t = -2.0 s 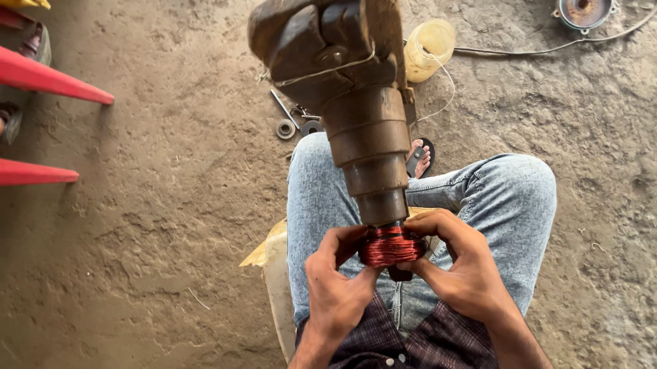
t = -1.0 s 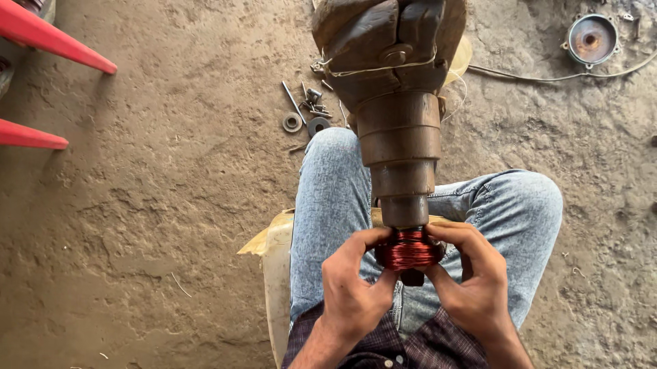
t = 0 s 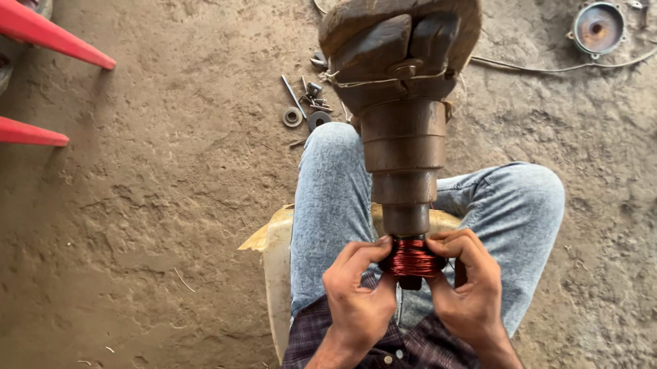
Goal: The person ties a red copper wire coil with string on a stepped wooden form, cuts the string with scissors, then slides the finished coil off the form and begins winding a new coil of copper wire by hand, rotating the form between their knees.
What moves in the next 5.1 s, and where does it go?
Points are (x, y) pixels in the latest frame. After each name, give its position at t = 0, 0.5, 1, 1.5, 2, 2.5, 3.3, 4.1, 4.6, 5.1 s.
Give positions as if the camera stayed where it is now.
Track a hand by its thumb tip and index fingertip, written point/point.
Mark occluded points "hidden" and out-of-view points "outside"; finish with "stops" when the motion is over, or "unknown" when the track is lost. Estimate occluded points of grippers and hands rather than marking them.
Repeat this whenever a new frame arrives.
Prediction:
red copper wire coil: (412, 259) (413, 260) (417, 266) (417, 255) (419, 262) (418, 255) (417, 254) (430, 264) (418, 268) (427, 262)
stepped wooden winding form: (403, 133) (401, 133) (407, 139) (403, 130) (407, 135) (403, 129) (403, 129) (416, 137) (405, 145) (417, 137)
left hand: (394, 266)/(387, 244) (397, 271)/(397, 238) (399, 270)/(404, 249) (396, 264)/(403, 236) (399, 265)/(409, 244) (399, 266)/(407, 237) (403, 265)/(415, 235) (410, 273)/(420, 241) (401, 275)/(409, 254) (413, 273)/(418, 243)
right hand: (424, 269)/(429, 248) (431, 272)/(423, 239) (434, 277)/(426, 245) (426, 266)/(422, 235) (430, 269)/(427, 244) (424, 269)/(431, 240) (425, 272)/(436, 244) (433, 278)/(449, 243) (425, 284)/(434, 259) (431, 279)/(445, 245)

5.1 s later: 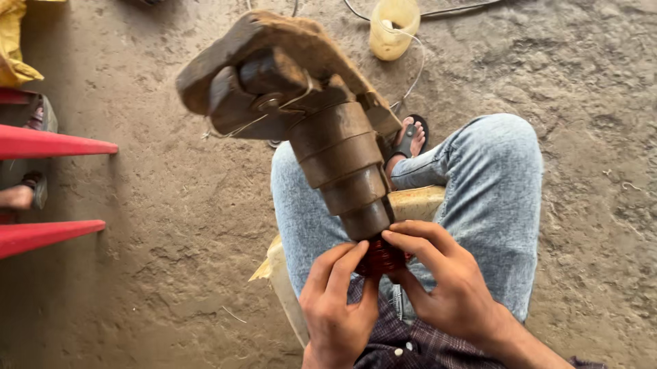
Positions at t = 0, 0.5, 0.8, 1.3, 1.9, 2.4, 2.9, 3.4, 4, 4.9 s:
red copper wire coil: (381, 257) (374, 260) (387, 267) (387, 269) (389, 271) (387, 267) (393, 264) (392, 263) (393, 266) (400, 270)
stepped wooden winding form: (334, 140) (337, 144) (349, 152) (348, 148) (353, 153) (351, 146) (359, 144) stops
left hand: (374, 270)/(362, 243) (366, 271)/(349, 249) (371, 273)/(363, 254) (376, 280)/(363, 257) (373, 277)/(368, 259) (379, 279)/(358, 254) (373, 278)/(358, 256) (373, 278)/(356, 253) (373, 278)/(358, 257) (375, 283)/(365, 261)
right hand: (394, 271)/(390, 237) (397, 269)/(386, 243) (411, 272)/(399, 253) (411, 271)/(399, 247) (413, 274)/(395, 255) (411, 275)/(405, 244) (417, 270)/(416, 246) (417, 271)/(414, 241) (417, 266)/(414, 247) (424, 266)/(417, 249)

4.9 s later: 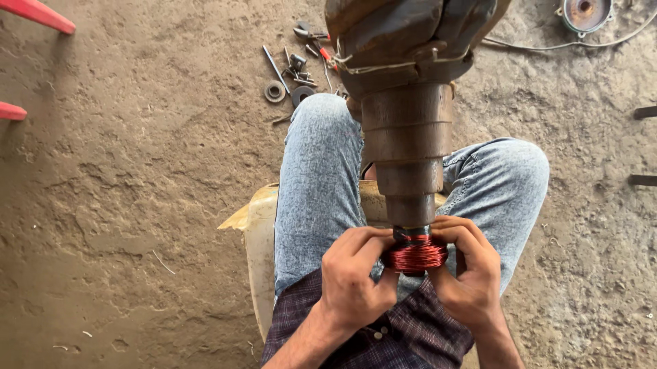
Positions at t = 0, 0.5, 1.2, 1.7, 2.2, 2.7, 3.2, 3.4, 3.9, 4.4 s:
red copper wire coil: (415, 255) (413, 259) (448, 304) (627, 351) (595, 278) (588, 249) (574, 278) (562, 280) (541, 275) (539, 280)
stepped wooden winding form: (406, 121) (402, 119) (400, 112) stops
left hand: (391, 261)/(391, 237) (395, 266)/(395, 237) (490, 237)/(478, 213) (516, 233)/(526, 210) (569, 318)/(598, 239) (604, 276)/(598, 255) (601, 308)/(587, 289) (602, 322)/(588, 294) (585, 307)/(655, 246) (576, 303)/(637, 253)
right hand: (430, 258)/(431, 240) (426, 262)/(429, 244) (466, 308)/(462, 288) outside (643, 266)/(629, 247) (574, 268)/(572, 237) (574, 311)/(569, 256) (549, 309)/(556, 277) (539, 300)/(542, 268) (550, 313)/(554, 257)

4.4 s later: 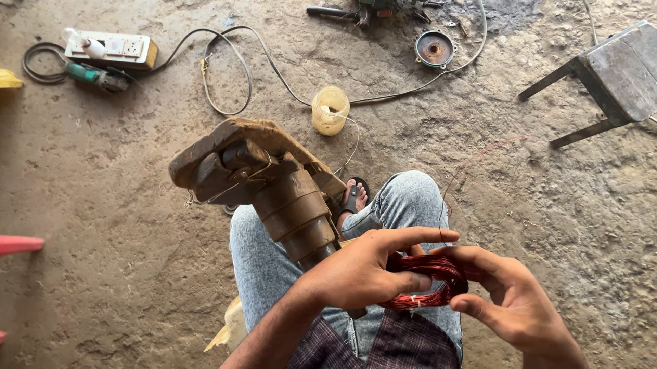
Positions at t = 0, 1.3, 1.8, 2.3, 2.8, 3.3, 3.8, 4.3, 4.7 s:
red copper wire coil: (423, 281) hidden hidden (394, 282) (383, 306) (388, 296) (389, 295) (397, 296) (404, 295)

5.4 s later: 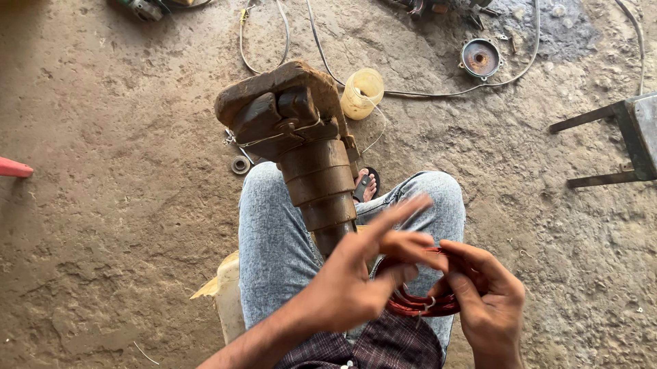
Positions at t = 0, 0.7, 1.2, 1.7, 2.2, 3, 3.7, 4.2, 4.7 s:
red copper wire coil: (431, 282) (427, 282) (429, 281) (431, 279) (435, 277) (420, 283) (450, 266) (444, 256) (439, 246)
left hand: (413, 273)/(430, 189) (429, 290)/(430, 257) (400, 259)/(414, 229) (418, 262)/(391, 176) (412, 241)/(415, 208) (401, 236)/(406, 207) (405, 271)/(408, 260) unknown
right hand: (449, 270)/(448, 245) (445, 272)/(443, 253) (436, 273)/(432, 252) (445, 270)/(442, 246) (450, 269)/(449, 245) (442, 273)/(440, 250) (439, 254)/(433, 231) unknown

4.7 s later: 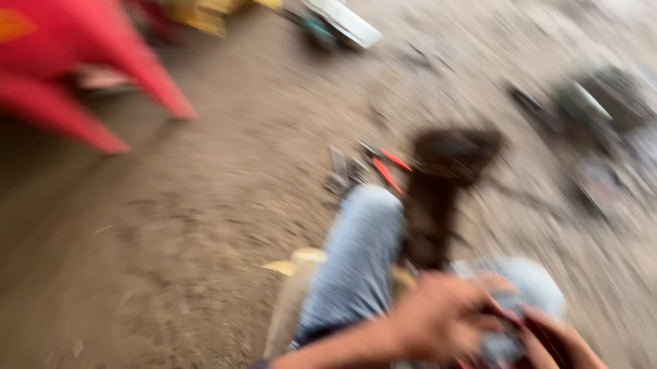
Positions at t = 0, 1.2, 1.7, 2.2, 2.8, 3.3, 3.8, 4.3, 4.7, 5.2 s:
red copper wire coil: (508, 343) (489, 358) outside outside outside outside outside outside outside hidden
stepped wooden winding form: (441, 190) (458, 204) (437, 204) (418, 203) (402, 202) (399, 165) (362, 109) (367, 116) (452, 149) (478, 197)
left hand: (501, 330)/(519, 288) (513, 296)/(521, 270) unknown
right hand: (533, 339)/(529, 314) outside outside outside outside outside (451, 351)/(450, 360) (489, 360)/(475, 365) (626, 284)/(619, 276) (486, 187)/(493, 162)

